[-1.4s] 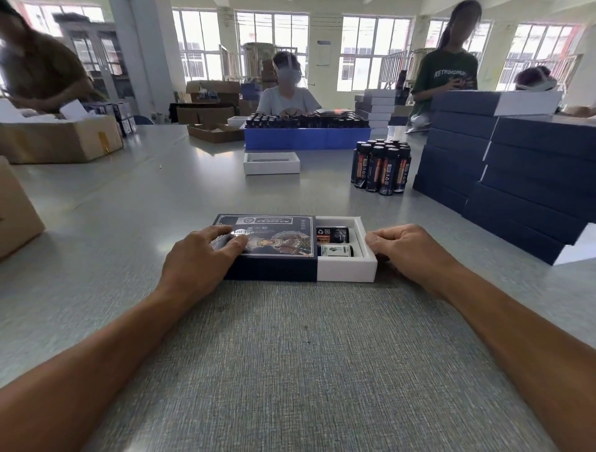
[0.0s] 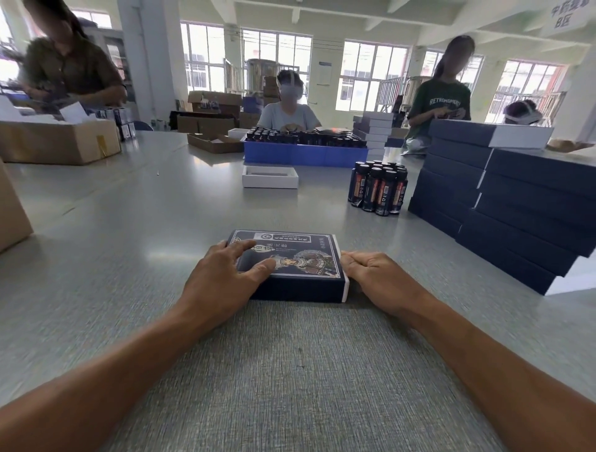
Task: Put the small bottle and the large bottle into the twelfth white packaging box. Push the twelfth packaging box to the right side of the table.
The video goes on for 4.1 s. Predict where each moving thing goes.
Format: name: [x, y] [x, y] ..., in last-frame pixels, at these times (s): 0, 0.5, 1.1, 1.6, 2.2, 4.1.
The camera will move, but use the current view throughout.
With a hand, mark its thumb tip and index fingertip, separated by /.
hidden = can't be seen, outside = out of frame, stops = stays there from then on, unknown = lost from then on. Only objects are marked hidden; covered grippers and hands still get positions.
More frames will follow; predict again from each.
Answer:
navy printed box sleeve: [284, 264] [287, 263] [284, 261] [287, 262] [287, 243] [584, 143]
left hand: [273, 259]/[256, 235] [274, 259]/[246, 228] [274, 259]/[253, 236] [278, 263]/[254, 236] [263, 241]/[241, 210] [446, 320]/[462, 290]
right hand: [340, 256]/[329, 262] [334, 257]/[335, 248] [331, 254]/[330, 256] [333, 256]/[328, 255] [334, 257]/[336, 244] outside

